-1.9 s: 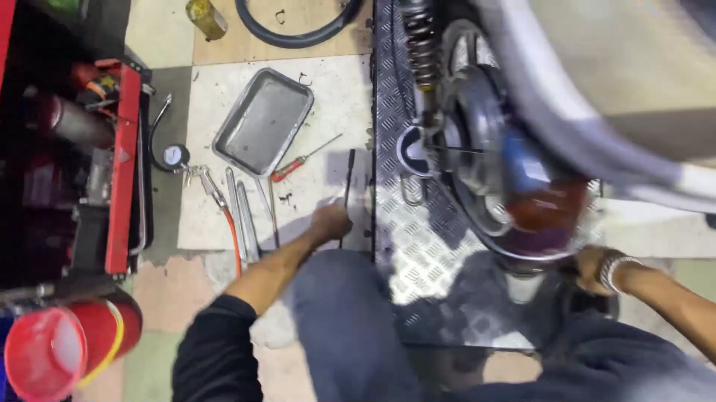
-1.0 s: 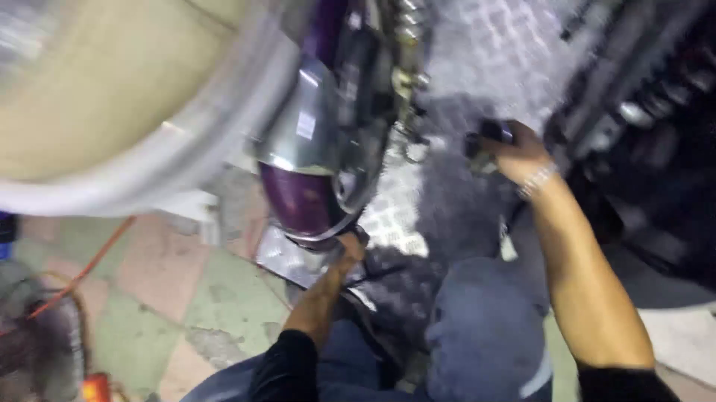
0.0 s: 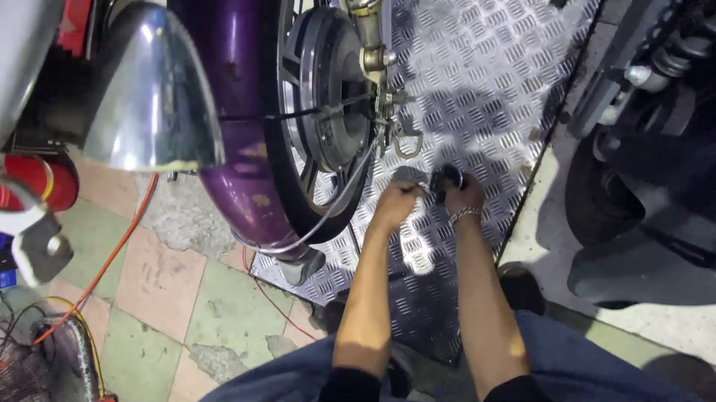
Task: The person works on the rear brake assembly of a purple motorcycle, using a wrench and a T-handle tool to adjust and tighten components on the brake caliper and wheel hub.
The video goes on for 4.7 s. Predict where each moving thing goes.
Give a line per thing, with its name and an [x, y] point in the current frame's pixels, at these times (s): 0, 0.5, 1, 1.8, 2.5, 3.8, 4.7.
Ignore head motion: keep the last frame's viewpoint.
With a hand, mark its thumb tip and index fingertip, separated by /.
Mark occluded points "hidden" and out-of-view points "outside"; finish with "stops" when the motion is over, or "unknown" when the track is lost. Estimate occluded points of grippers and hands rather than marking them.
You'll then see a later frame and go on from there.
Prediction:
chrome D-shaped axle cover: [445, 182] [433, 188] [434, 190] [428, 111] [402, 109] stops
left hand: [421, 187]/[422, 187] [370, 103]/[371, 122] [374, 107]/[374, 123] [371, 108]/[361, 128] [389, 145]/[394, 148] [418, 198]/[418, 154] [402, 150]/[393, 139]
right hand: [447, 177]/[453, 175] [433, 186]/[438, 179] [433, 191]/[438, 182] [442, 110]/[442, 99] [415, 105]/[419, 83] [432, 172]/[435, 164] [403, 101]/[404, 81]

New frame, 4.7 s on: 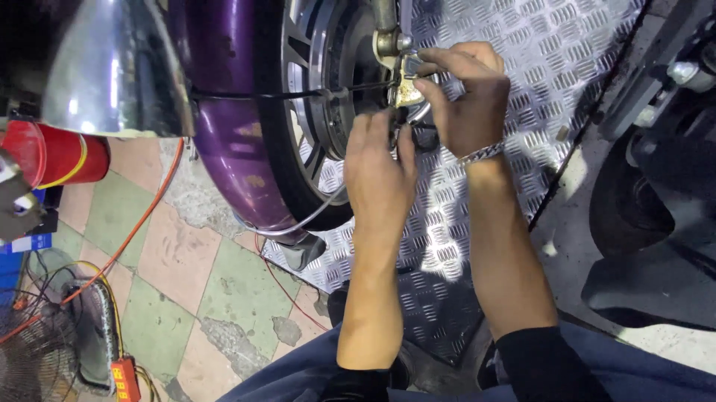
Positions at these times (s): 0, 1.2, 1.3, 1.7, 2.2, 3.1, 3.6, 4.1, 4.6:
chrome D-shaped axle cover: [413, 87] [410, 98] [411, 98] [408, 102] [409, 103] [408, 107] [393, 99] [398, 109] [399, 102]
left hand: [410, 129]/[402, 118] [416, 113]/[434, 117] [416, 114]/[435, 125] [410, 116]/[432, 125] [438, 121]/[443, 109] [423, 112]/[435, 122] [412, 112]/[415, 112] [415, 113]/[418, 111] [410, 114]/[423, 110]
right hand: [414, 77]/[417, 55] [400, 85]/[413, 70] [401, 87]/[414, 69] [405, 82]/[416, 71] [398, 86]/[403, 74] [421, 74]/[428, 56] [399, 83]/[402, 74] [407, 79]/[410, 75] [403, 79]/[403, 66]

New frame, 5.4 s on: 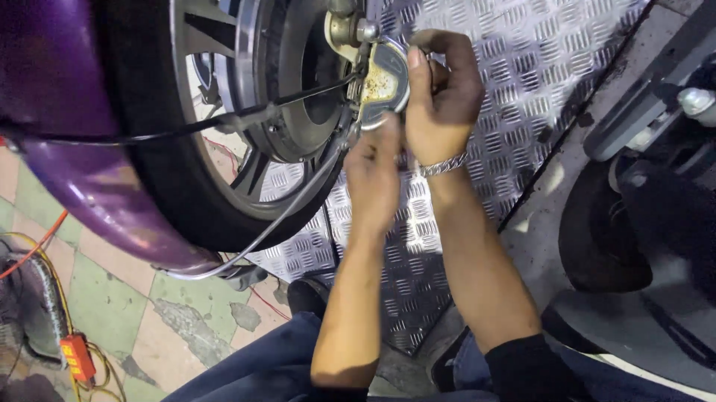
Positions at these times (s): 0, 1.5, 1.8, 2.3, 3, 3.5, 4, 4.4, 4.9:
left hand: [379, 118]/[405, 132] [334, 75]/[345, 96] [332, 82]/[339, 99] [330, 87]/[339, 104] [329, 93]/[344, 102] [329, 87]/[345, 96] [334, 87]/[347, 99] [335, 81]/[349, 91] [337, 76]/[349, 92]
right hand: [417, 53]/[416, 49] [412, 58]/[409, 53] [416, 59]/[416, 52] [416, 60]/[418, 50] [434, 61]/[436, 57] [398, 82]/[392, 121] [396, 80]/[395, 120] [395, 79]/[392, 115] [447, 79]/[438, 70]

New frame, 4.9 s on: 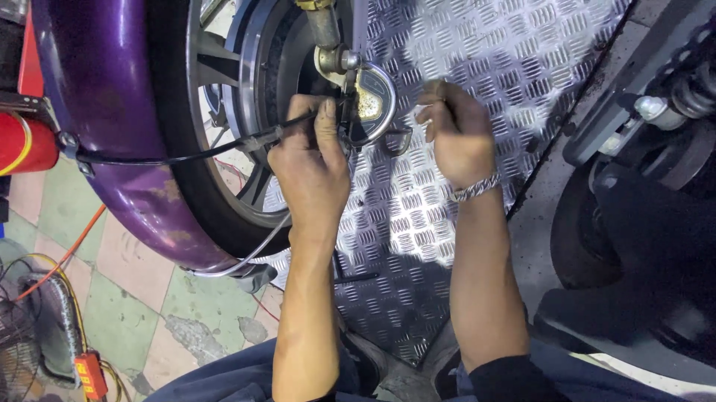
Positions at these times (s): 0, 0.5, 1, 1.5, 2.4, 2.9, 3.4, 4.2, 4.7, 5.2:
chrome D-shaped axle cover: [373, 104] [373, 104] [370, 98] [370, 96] [372, 93] [370, 89] [370, 97] [375, 95] [372, 93] [369, 100]
left hand: [328, 102]/[340, 114] [324, 106]/[333, 113] [324, 106]/[334, 111] [325, 104]/[336, 112] [324, 107]/[336, 117] [355, 111]/[333, 122] [351, 124]/[344, 131] [349, 122]/[344, 137] stops
right hand: [432, 100]/[423, 92] [398, 98]/[395, 71] [359, 98]/[367, 88] [357, 95]/[358, 92] [358, 98]/[362, 101] [354, 95]/[359, 97] [350, 102]/[354, 99] [355, 94]/[363, 90] [360, 95]/[360, 91] [358, 100]/[360, 92]

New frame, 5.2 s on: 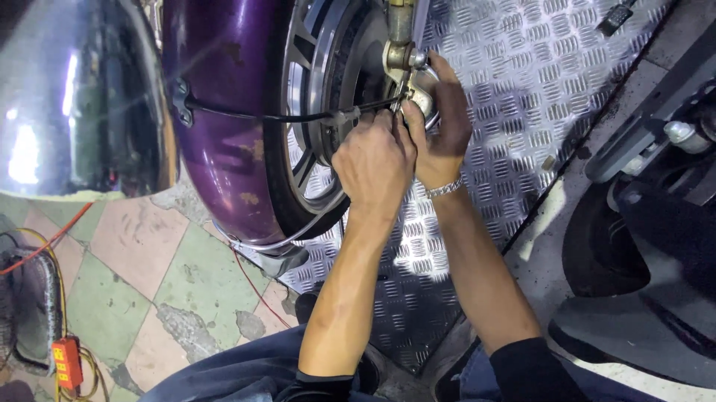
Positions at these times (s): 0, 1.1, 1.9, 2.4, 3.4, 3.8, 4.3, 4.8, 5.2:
chrome D-shaped axle cover: [421, 98] [411, 119] [422, 100] [422, 100] [422, 100] [422, 100] [420, 103] [422, 93] [422, 93]
small metal bolt: hidden hidden [428, 178] [405, 164] hidden hidden hidden [404, 111] [403, 109]
left hand: [397, 120]/[389, 134] [406, 230]/[403, 220] [428, 185]/[415, 187] [402, 146]/[394, 138] [395, 128]/[381, 130] [397, 123]/[385, 130] [393, 122]/[385, 139] [391, 125]/[384, 131] [392, 125]/[386, 129]
right hand: [413, 96]/[415, 89] [405, 101]/[413, 86] [432, 169]/[436, 169] [403, 171]/[399, 164] [402, 143]/[403, 126] [444, 119]/[451, 112] [438, 112]/[445, 113] [403, 110]/[412, 107] [402, 108]/[410, 108]

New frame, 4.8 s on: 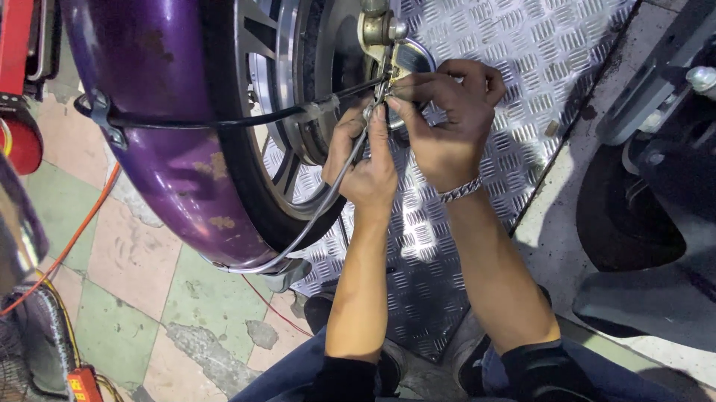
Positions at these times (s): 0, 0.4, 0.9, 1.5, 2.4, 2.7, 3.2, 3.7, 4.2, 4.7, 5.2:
left hand: [377, 114]/[370, 121] [378, 114]/[371, 119] [377, 117]/[372, 125] [377, 118]/[372, 128] [387, 122]/[372, 123] [394, 123]/[375, 129] [395, 122]/[375, 126] [395, 123]/[374, 123] [395, 125]/[379, 125] [397, 129]/[365, 115] [382, 122]/[376, 123]

